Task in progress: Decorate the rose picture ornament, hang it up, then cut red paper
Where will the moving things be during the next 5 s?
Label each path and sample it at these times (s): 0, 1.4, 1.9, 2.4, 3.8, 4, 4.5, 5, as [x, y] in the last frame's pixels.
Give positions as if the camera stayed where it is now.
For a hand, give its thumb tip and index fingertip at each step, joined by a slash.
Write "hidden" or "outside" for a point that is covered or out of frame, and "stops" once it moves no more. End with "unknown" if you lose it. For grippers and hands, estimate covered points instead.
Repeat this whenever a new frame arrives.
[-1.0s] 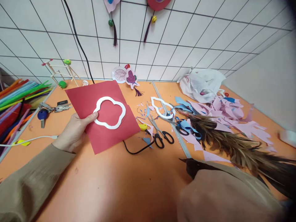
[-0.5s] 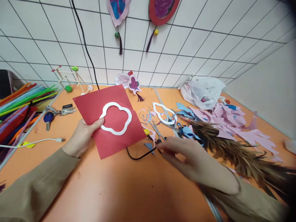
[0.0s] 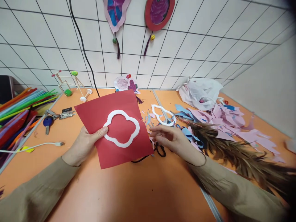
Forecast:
red paper sheet: [117, 128] [81, 99] [40, 74] [113, 123] [140, 180] [141, 180] [142, 184] [138, 179]
white four-lobed foam frame: [121, 128] [92, 100] [44, 78] [118, 127] [150, 200] [149, 207] [147, 210] [141, 201]
yellow hot glue gun: hidden [132, 133] [104, 128] hidden [95, 171] stops
left hand: [109, 125]/[107, 113] [84, 100]/[70, 83] [40, 88]/[28, 70] [103, 119]/[101, 102] [133, 175]/[133, 160] [134, 175]/[133, 159] [135, 178]/[135, 161] [130, 168]/[130, 154]
right hand: [154, 136]/[150, 132] [147, 140]/[142, 134] [108, 134]/[110, 132] [140, 127]/[129, 135] [151, 168]/[147, 156] [151, 169]/[147, 156] [150, 170]/[146, 158] [149, 173]/[143, 158]

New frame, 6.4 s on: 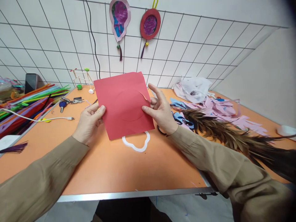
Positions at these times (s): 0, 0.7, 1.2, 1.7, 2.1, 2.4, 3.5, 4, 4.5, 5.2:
red paper sheet: [125, 105] [124, 112] [121, 112] [123, 114] [119, 95] [112, 110] [129, 124] [129, 119] [123, 104] [123, 117]
left hand: [109, 106]/[111, 104] [113, 114]/[109, 101] [108, 110]/[106, 104] [108, 110]/[110, 108] [102, 102]/[102, 114] [111, 106]/[120, 107] [105, 102]/[118, 107] [117, 120]/[118, 118] [109, 111]/[112, 107] [109, 110]/[112, 109]
right hand: [140, 107]/[147, 85] [137, 107]/[134, 99] [138, 107]/[134, 102] [141, 103]/[137, 103] [147, 97]/[140, 97] [127, 135]/[121, 131] [131, 120]/[140, 128] [146, 97]/[144, 93] unknown

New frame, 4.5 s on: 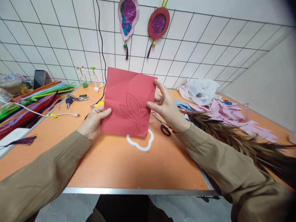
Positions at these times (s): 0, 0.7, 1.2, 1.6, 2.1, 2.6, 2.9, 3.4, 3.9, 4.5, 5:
red paper sheet: [128, 102] [128, 115] [129, 107] [131, 124] [134, 132] [131, 143] [129, 124] [125, 116] [127, 116] [127, 117] [124, 124]
left hand: [115, 109]/[117, 105] [115, 108]/[118, 107] [117, 111]/[117, 108] [116, 114]/[117, 108] [106, 111]/[111, 110] [129, 128]/[124, 137] [122, 114]/[123, 120] [118, 109]/[117, 114] [121, 112]/[121, 118] [121, 112]/[121, 118] [116, 110]/[115, 116]

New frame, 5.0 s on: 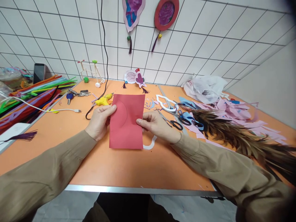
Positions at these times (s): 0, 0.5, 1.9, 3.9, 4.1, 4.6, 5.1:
red paper sheet: [127, 121] [131, 113] [127, 103] [136, 108] [135, 107] [133, 114] [134, 114]
white four-lobed foam frame: [149, 142] [149, 142] [143, 124] [139, 109] [138, 108] [136, 114] [136, 114]
left hand: [119, 106]/[118, 113] [121, 105]/[124, 115] [127, 112]/[125, 118] [131, 118]/[135, 117] [130, 118]/[135, 116] [128, 113]/[130, 114] [122, 107]/[127, 113]
right hand: [135, 121]/[141, 129] [139, 114]/[143, 121] [146, 116]/[147, 118] unknown

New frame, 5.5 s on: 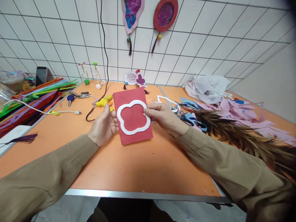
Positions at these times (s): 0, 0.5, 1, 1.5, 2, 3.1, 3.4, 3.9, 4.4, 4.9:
red paper sheet: [133, 116] [130, 121] [129, 118] [125, 114] [122, 111] [128, 115] [129, 114] [130, 116] [129, 114] [126, 132]
white four-lobed foam frame: [134, 117] [131, 123] [130, 121] [126, 116] [127, 115] [130, 118] stops
left hand: [111, 100]/[125, 115] [125, 114]/[130, 116] [125, 112]/[129, 117] [122, 109]/[126, 112] [121, 108]/[129, 107] [121, 110]/[131, 108] [123, 109]/[130, 107] [115, 103]/[129, 102] [125, 114]/[132, 111] [127, 121]/[133, 114]
right hand: [143, 111]/[146, 118] [140, 114]/[142, 122] [139, 120]/[140, 124] [141, 118]/[138, 113] [138, 127]/[132, 127] [149, 103]/[138, 113] [143, 114]/[144, 121] [140, 117]/[141, 122] [140, 117]/[141, 122] [151, 116]/[143, 116]

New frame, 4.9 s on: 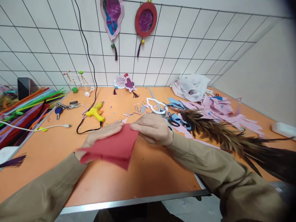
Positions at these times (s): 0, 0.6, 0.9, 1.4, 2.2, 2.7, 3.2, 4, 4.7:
red paper sheet: [113, 148] [118, 127] [120, 131] [120, 131] [123, 122] [123, 126] [122, 129] [121, 131] [118, 130]
white four-lobed foam frame: [119, 129] [120, 129] [120, 132] [120, 131] [124, 124] [124, 126] [123, 130] [122, 132] [120, 131]
left hand: [114, 137]/[120, 129] [114, 135]/[118, 131] [112, 124]/[121, 122] [112, 122]/[122, 121] [125, 131]/[127, 130] [128, 136]/[130, 127] [115, 120]/[119, 123] [118, 122]/[118, 124] [115, 121]/[114, 118]
right hand: [136, 130]/[129, 131] [129, 126]/[138, 134] [128, 128]/[142, 133] [127, 128]/[138, 135] [131, 122]/[137, 130] [131, 123]/[143, 129] [130, 126]/[144, 130] [129, 129]/[139, 134] [164, 130]/[157, 126]

